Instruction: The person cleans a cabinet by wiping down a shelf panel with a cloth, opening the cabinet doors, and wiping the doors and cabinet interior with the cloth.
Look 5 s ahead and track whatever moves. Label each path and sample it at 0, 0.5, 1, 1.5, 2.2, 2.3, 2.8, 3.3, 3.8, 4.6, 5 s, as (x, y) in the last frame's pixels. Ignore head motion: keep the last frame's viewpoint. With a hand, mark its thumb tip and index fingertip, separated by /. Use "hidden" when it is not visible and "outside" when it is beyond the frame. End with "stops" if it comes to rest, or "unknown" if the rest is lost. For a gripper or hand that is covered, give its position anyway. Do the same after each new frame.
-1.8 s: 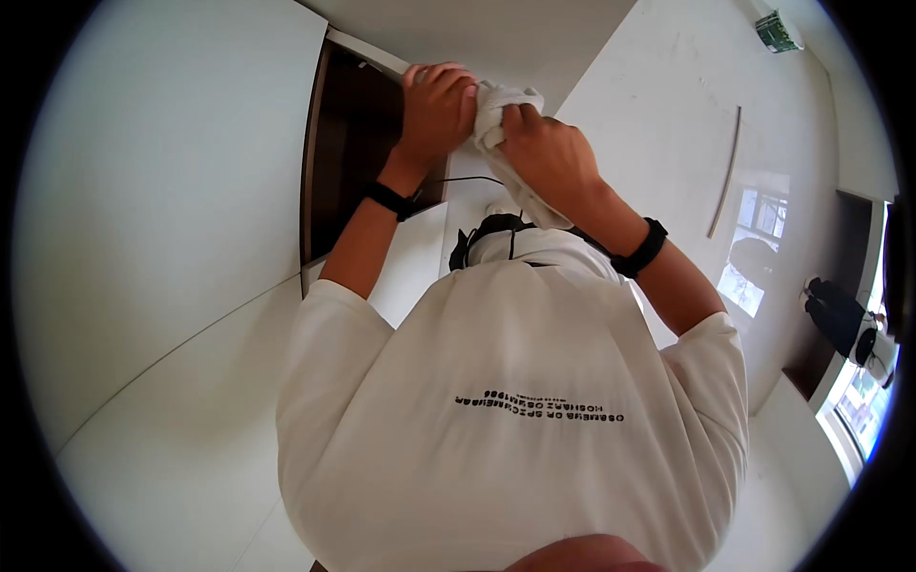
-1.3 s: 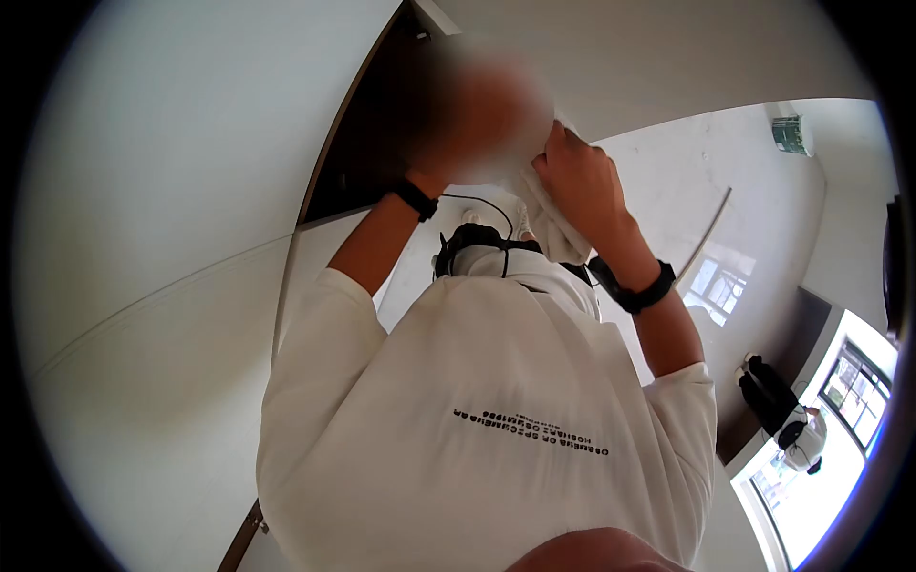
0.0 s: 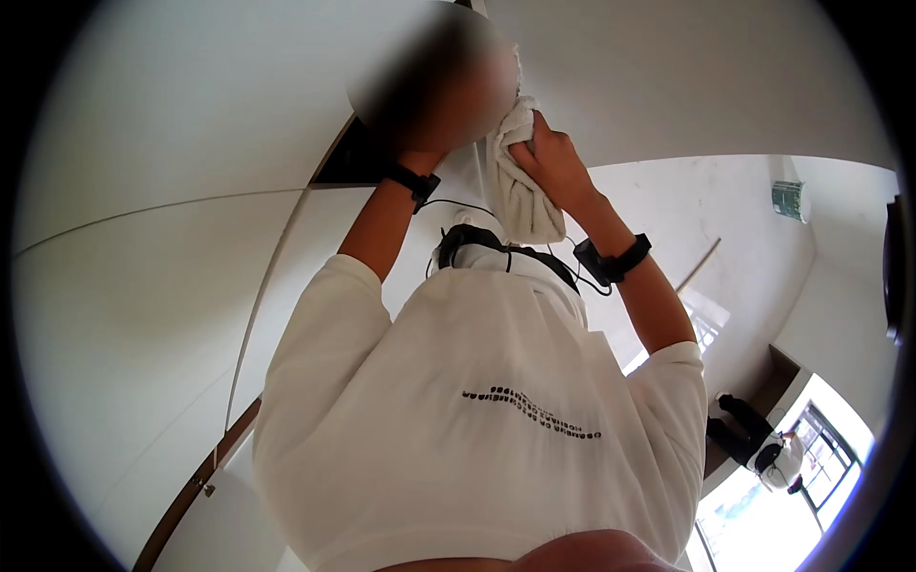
white cloth: (521, 179) (525, 217) (517, 129) (458, 84) (411, 151) (429, 178) (424, 194) (456, 247) (462, 261) (436, 165) (445, 152)
white cabinet door: (490, 122) (470, 111) (474, 61) (441, 118) (415, 171) (415, 153) (424, 150) (440, 205) stops
left hand: (484, 68)/(493, 54) (488, 163)/(498, 134) (466, 133)/(445, 90) (434, 102)/(416, 55) (421, 204)/(424, 151) (450, 236)/(444, 176) (413, 206)/(397, 169) (446, 268)/(445, 229) (436, 289)/(440, 264) (407, 168)/(404, 150) (454, 194)/(414, 147)
right hand: (513, 139)/(527, 125) (532, 205)/(520, 189) (551, 98)/(547, 92) (455, 72)/(487, 64) (409, 167)/(427, 117) (426, 191)/(442, 140) (438, 185)/(424, 155) (467, 239)/(463, 216) (474, 258)/(473, 239) (439, 162)/(454, 105) (449, 142)/(448, 117)

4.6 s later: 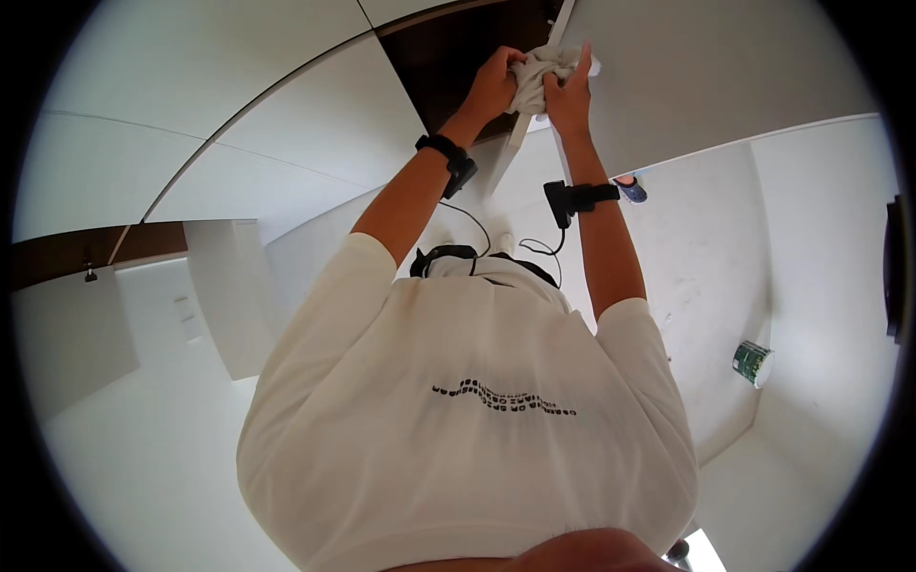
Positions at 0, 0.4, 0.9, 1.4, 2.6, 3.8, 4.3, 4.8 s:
white cloth: (541, 77) (551, 76) (541, 108) (535, 134) (507, 175) (521, 148) (514, 172) (547, 132)
white cabinet door: (530, 107) (530, 107) (530, 107) (530, 107) (530, 107) (528, 97) (520, 107) (516, 71)
left hand: (514, 68)/(524, 52) (548, 99)/(531, 57) (530, 131)/(524, 88) (529, 179)/(525, 112) (496, 189)/(495, 157) (516, 175)/(507, 133) (509, 193)/(499, 143) (541, 175)/(527, 91)
right hand: (550, 72)/(587, 44) (556, 74)/(565, 60) (551, 110)/(557, 100) (547, 136)/(553, 126) (521, 185)/(534, 171) (510, 168)/(531, 152) (503, 181)/(533, 161) (525, 149)/(568, 115)

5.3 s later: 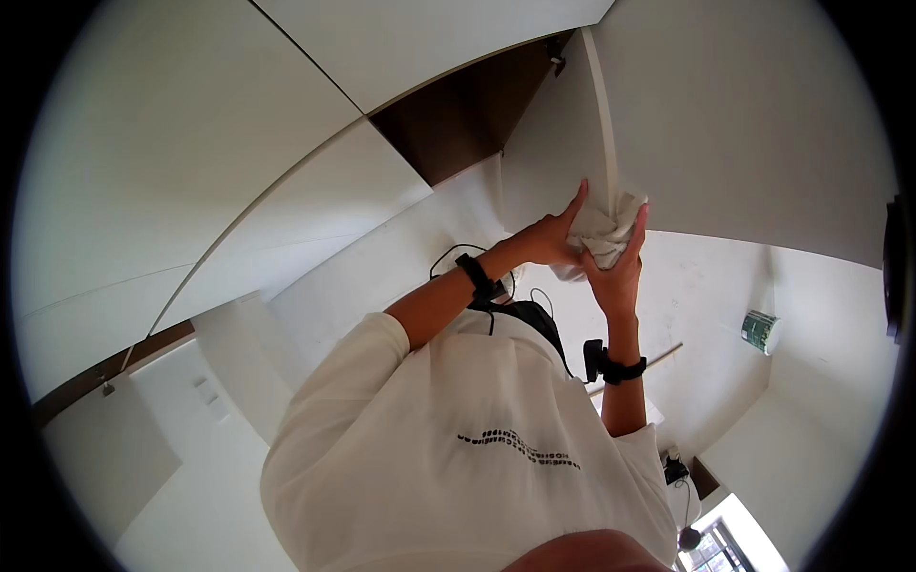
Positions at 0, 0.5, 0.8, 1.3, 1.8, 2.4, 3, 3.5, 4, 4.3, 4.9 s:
white cloth: (605, 230) (543, 206) (537, 183) (513, 123) (534, 78) (544, 87) (547, 91) (533, 108) (598, 212) (602, 253) (603, 214)
white cabinet door: (561, 150) (647, 185) (666, 193) (652, 169) (632, 134) (630, 123) (622, 120) (642, 147) (673, 215) stops
left hand: (583, 264)/(578, 182) (547, 218)/(517, 171) (538, 199)/(516, 165) (508, 101)/(506, 82) (519, 58)/(533, 33) (528, 60)/(548, 31) (533, 77)/(555, 51) (512, 115)/(522, 84) (590, 222)/(615, 184) (588, 255)/(619, 229) (590, 205)/(628, 195)
right hand: (590, 246)/(640, 203) (586, 249)/(601, 231) (598, 244)/(624, 203) (610, 238)/(627, 198) (603, 233)/(623, 201) (599, 226)/(619, 205) (600, 224)/(620, 203) (600, 224)/(624, 203) (553, 251)/(623, 225) (568, 285)/(621, 265) (568, 249)/(610, 228)

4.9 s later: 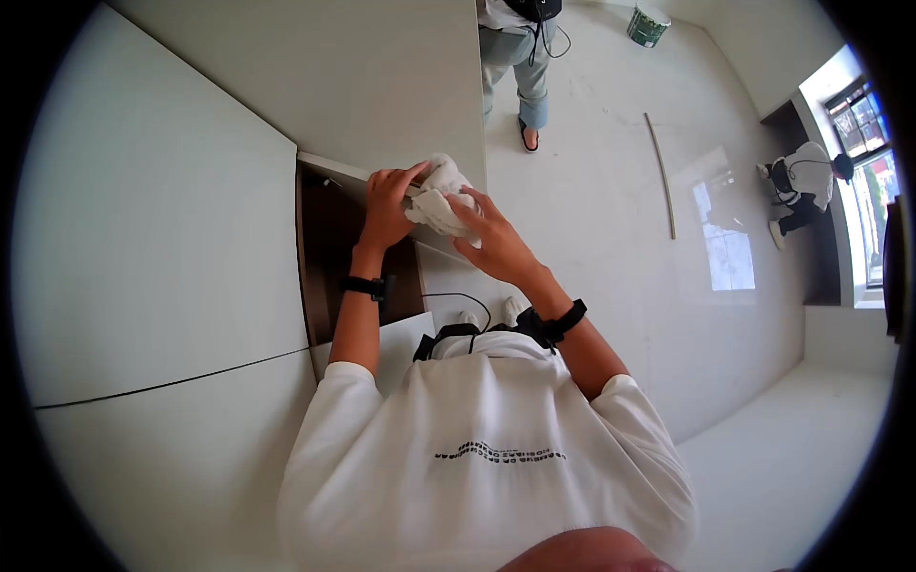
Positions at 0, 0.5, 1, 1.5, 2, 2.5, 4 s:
white cloth: (438, 197) (395, 194) (366, 234) (348, 253) (352, 221) (367, 215) (421, 219)
white cabinet door: (401, 207) (401, 207) (401, 207) (401, 207) (392, 231) (392, 224) (399, 235)
left hand: (432, 204)/(429, 166) (373, 195)/(372, 166) (311, 275)/(328, 232) (294, 271)/(305, 245) (313, 202)/(309, 198) (320, 207)/(328, 198) (443, 218)/(407, 207)
right hand: (460, 241)/(445, 197) (420, 237)/(394, 181) (449, 253)/(414, 200) (438, 250)/(412, 197) (435, 246)/(418, 214) (437, 241)/(425, 211) (464, 241)/(453, 228)

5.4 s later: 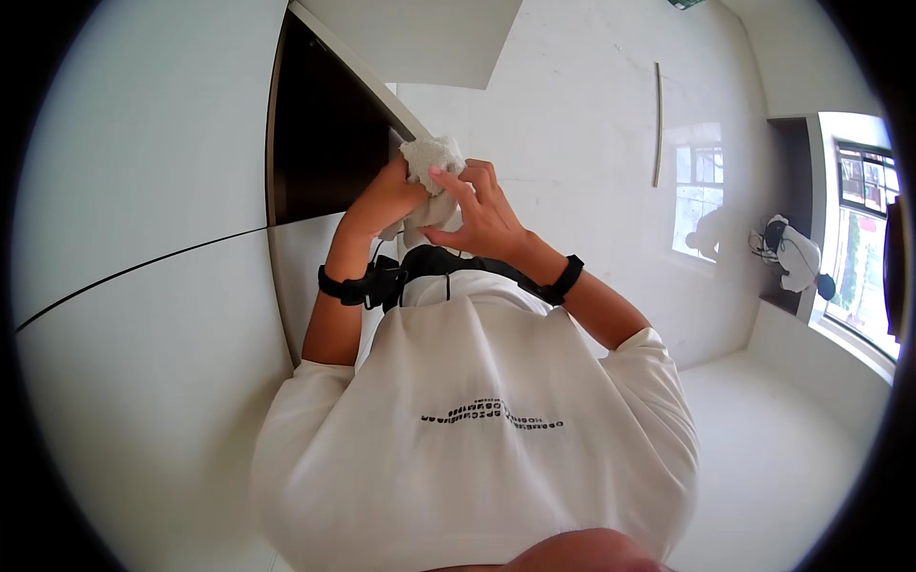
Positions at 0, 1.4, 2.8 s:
white cloth: (431, 174) (395, 125) (608, 385)
white cabinet door: (394, 122) (374, 122) (406, 185)
left hand: (436, 179)/(435, 150) (382, 64)/(381, 45) (384, 128)/(346, 125)
right hand: (430, 225)/(430, 172) (416, 164)/(399, 128) (615, 383)/(626, 385)

